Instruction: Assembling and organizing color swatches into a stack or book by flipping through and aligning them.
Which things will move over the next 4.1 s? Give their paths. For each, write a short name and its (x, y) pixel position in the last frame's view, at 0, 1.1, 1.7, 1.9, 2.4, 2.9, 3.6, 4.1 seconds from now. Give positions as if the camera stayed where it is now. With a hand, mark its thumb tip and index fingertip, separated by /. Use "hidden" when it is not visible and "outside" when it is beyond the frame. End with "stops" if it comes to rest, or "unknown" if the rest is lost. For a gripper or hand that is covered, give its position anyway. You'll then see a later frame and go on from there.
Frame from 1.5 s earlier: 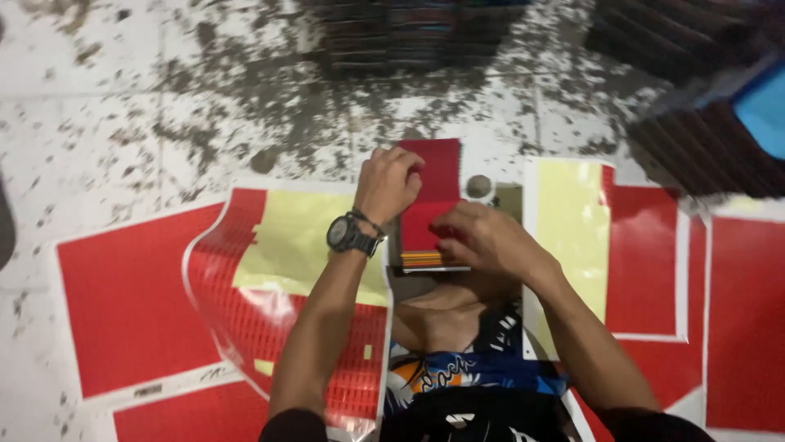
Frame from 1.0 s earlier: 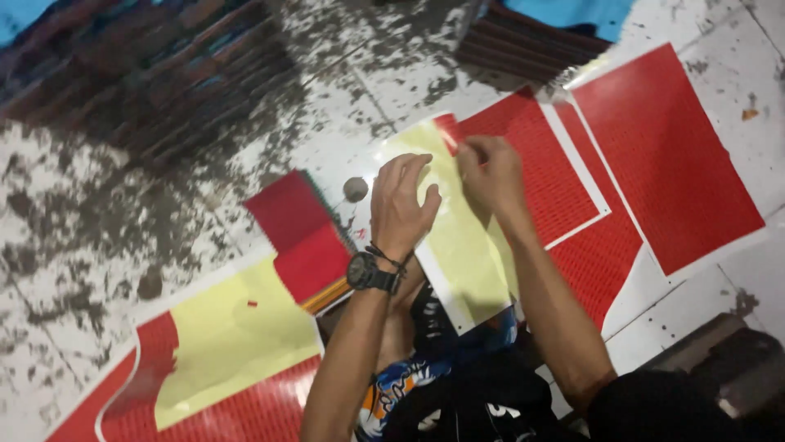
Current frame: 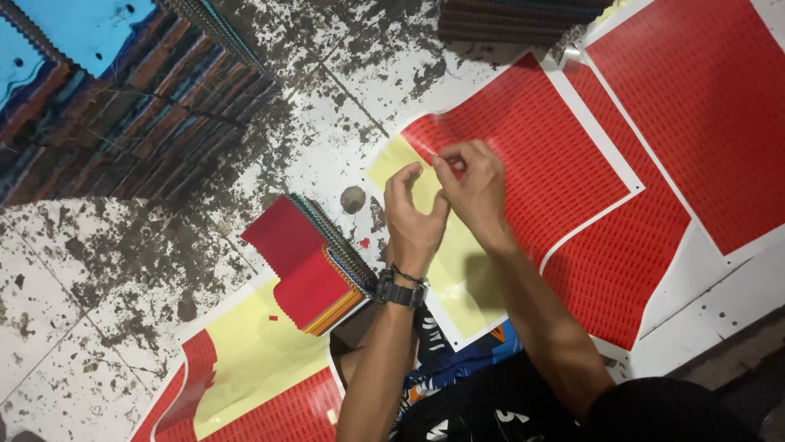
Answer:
red sticker sheet with yellow backing strip: (503, 190) (498, 197) (498, 203) (496, 204) (494, 206) (494, 206) (496, 210) (498, 204)
small red sticker: hidden (439, 186) (423, 179) (417, 177) (403, 171) (411, 171) hidden hidden
small red sticker: hidden hidden hidden hidden (441, 183) (442, 191) (388, 178) (382, 174)
left hand: (444, 195)/(419, 164) (436, 190)/(420, 177) (455, 227)/(424, 194) (448, 223)/(421, 193) (447, 198)/(401, 174) (446, 201)/(407, 178) (430, 200)/(372, 180) (437, 208)/(387, 177)
right hand: (435, 163)/(441, 157) (455, 192)/(444, 183) (442, 181)/(449, 171) (439, 179)/(444, 174) (452, 209)/(447, 184) (448, 191)/(448, 185) (428, 177)/(444, 163) (431, 176)/(436, 176)

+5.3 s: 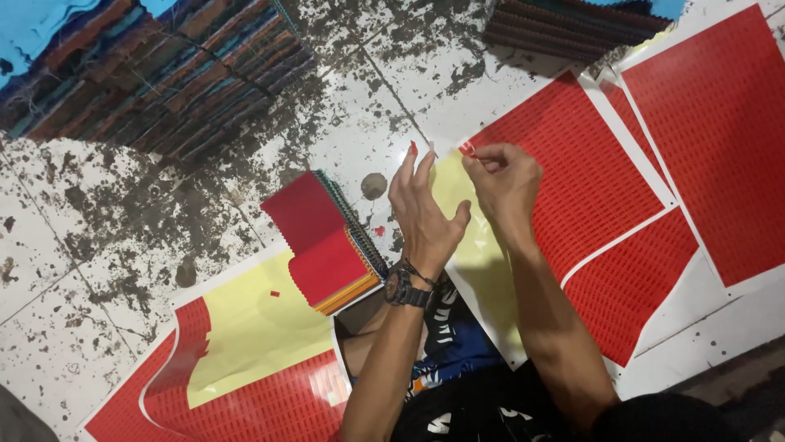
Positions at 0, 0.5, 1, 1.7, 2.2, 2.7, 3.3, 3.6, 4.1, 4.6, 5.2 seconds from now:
small red sticker: hidden hidden hidden hidden hidden (339, 144) (300, 189) (297, 193) stops
small red sticker: (412, 146) (381, 140) (380, 142) (377, 145) (363, 142) (347, 139) (275, 178) (236, 224) hidden hidden hidden
small red sticker: hidden (411, 149) (404, 151) (396, 154) (384, 148) (370, 141) hidden hidden hidden hidden hidden
small red sticker: (467, 150) (422, 160) hidden hidden hidden (388, 153) hidden hidden hidden hidden hidden
small red sticker: hidden hidden hidden (421, 212) (401, 212) (380, 212) hidden hidden hidden hidden hidden
small red sticker: hidden hidden hidden hidden hidden (391, 216) (305, 245) hidden hidden hidden hidden
left hand: (466, 203)/(432, 152) (411, 166)/(387, 143) (470, 199)/(431, 151) (405, 164)/(374, 150) (462, 191)/(416, 144) (340, 173)/(341, 150) (259, 203)/(303, 189) (225, 244)/(264, 236) (285, 231)/(272, 219) (300, 220)/(288, 215) (301, 224)/(295, 207)
right hand: (466, 164)/(476, 155) (427, 223)/(434, 210) (467, 157)/(473, 154) (435, 205)/(457, 167) (457, 155)/(467, 146) (401, 226)/(405, 218) (341, 186)/(338, 171) (289, 232)/(286, 226) (300, 213)/(300, 214) (300, 202)/(302, 202) (314, 198)/(315, 195)

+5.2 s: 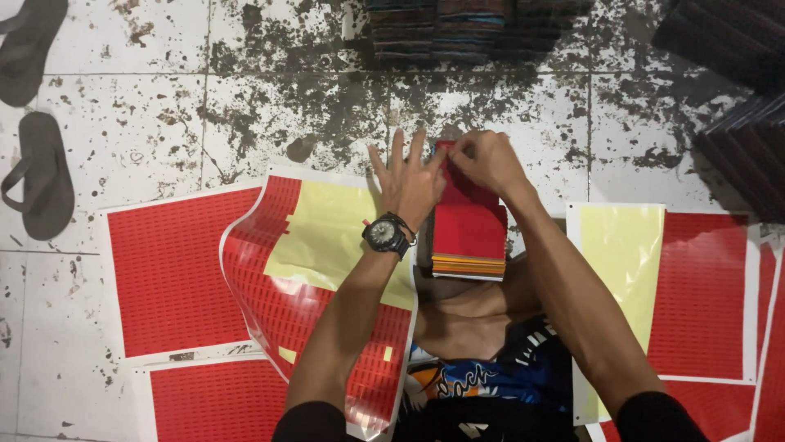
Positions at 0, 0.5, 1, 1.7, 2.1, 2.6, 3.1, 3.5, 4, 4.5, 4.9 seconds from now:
small red sticker: hidden hidden hidden hidden hidden hidden (430, 154) (442, 158) (449, 148) hidden hidden
left hand: (436, 170)/(441, 152) (434, 169)/(434, 139) (426, 169)/(428, 126) (429, 170)/(441, 149) (432, 175)/(445, 149) (418, 172)/(430, 145) (415, 158)/(412, 118) (428, 161)/(429, 120) (438, 164)/(437, 153) (440, 168)/(446, 151) (437, 170)/(444, 154)
right hand: (457, 157)/(455, 155) (464, 143)/(465, 148) (453, 162)/(452, 159) (460, 151)/(459, 152) (461, 159)/(460, 154) (463, 140)/(465, 148) (466, 191)/(462, 178) (456, 163)/(452, 158) (461, 154)/(460, 154) (458, 151)/(459, 153) (462, 145)/(464, 141)

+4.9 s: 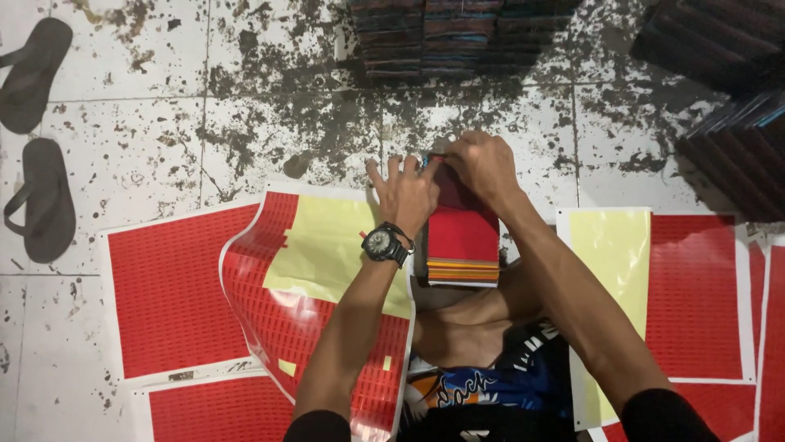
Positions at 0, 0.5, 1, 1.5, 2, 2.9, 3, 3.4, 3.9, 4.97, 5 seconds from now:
small red sticker: hidden (421, 162) (431, 172) (438, 160) (437, 158) hidden hidden hidden hidden hidden hidden
small red sticker: hidden (406, 189) hidden hidden hidden (419, 188) (424, 187) (437, 169) (435, 159) hidden hidden
left hand: (427, 181)/(433, 165) (408, 158)/(404, 137) (418, 165)/(419, 143) (425, 179)/(429, 173) (426, 183)/(433, 164) (425, 146)/(431, 134) (429, 145)/(436, 134) (394, 145)/(395, 137) (428, 179)/(432, 169) (414, 142)/(425, 135) (417, 142)/(428, 135)
right hand: (450, 157)/(452, 153) (440, 183)/(441, 171) (442, 180)/(442, 178) (447, 166)/(447, 167) (450, 163)/(454, 158) (437, 184)/(431, 180) (435, 187)/(430, 185) (447, 175)/(442, 176) (444, 167)/(446, 167) (443, 195)/(439, 183) (440, 193)/(435, 180)

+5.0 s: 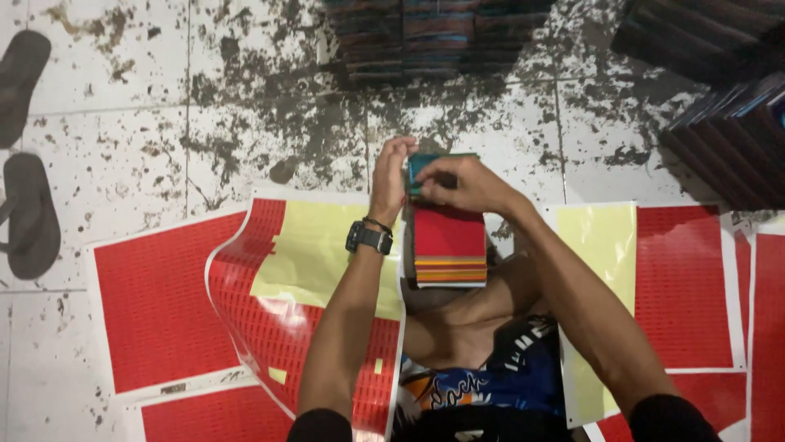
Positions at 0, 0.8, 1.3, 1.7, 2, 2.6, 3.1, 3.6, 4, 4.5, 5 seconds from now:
left hand: (403, 146)/(414, 138) (411, 177)/(410, 171) (413, 180)/(419, 169) (407, 177)/(411, 166) (401, 152)/(408, 145) (398, 156)/(399, 148) (414, 179)/(420, 167) (417, 181)/(424, 165) (409, 181)/(412, 149) (410, 192)/(420, 178) (410, 199)/(418, 169)
right hand: (428, 196)/(422, 183) (432, 166)/(433, 169) (432, 168)/(437, 170) (436, 158)/(437, 162) (438, 183)/(442, 181) (433, 179)/(430, 178) (437, 163)/(438, 167) (442, 158)/(441, 153) (442, 181)/(445, 174) (449, 213)/(434, 168) (453, 213)/(427, 166)

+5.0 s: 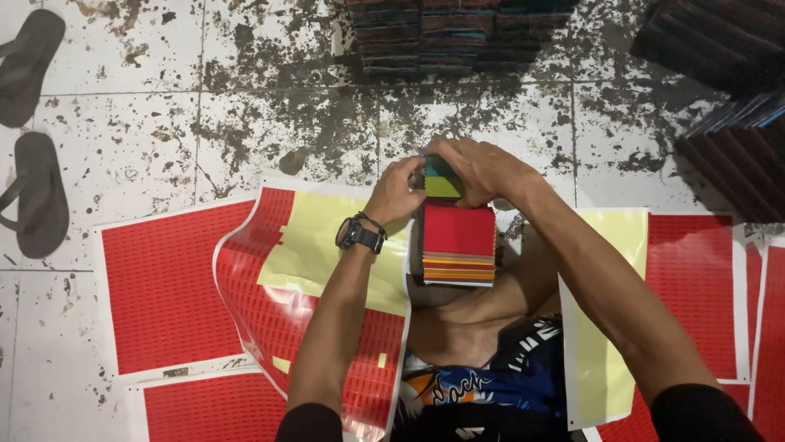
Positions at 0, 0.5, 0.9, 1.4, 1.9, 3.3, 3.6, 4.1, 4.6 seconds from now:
fabric color swatch book: (459, 220) (456, 218) (455, 215) (447, 214) (452, 209) (437, 219) stops
curled red sticker sheet with yellow backing patch: (318, 295) (318, 295) (318, 295) (318, 295) (318, 295) (292, 270) (294, 264) (278, 266) (283, 266)
left hand: (418, 193)/(427, 163) (421, 195)/(429, 169) (414, 168)/(433, 166) (429, 186)/(422, 163) (437, 207)/(416, 180) (323, 312)/(308, 271) (315, 302)/(292, 257) (338, 307)/(332, 275) (350, 311)/(339, 280)
right hand: (461, 208)/(437, 160) (445, 174)/(450, 146) (468, 183)/(467, 170) (456, 266)/(458, 242) (465, 193)/(487, 171) (350, 305)/(344, 281) (360, 304)/(354, 277) (353, 302)/(352, 281) (354, 304)/(355, 287)

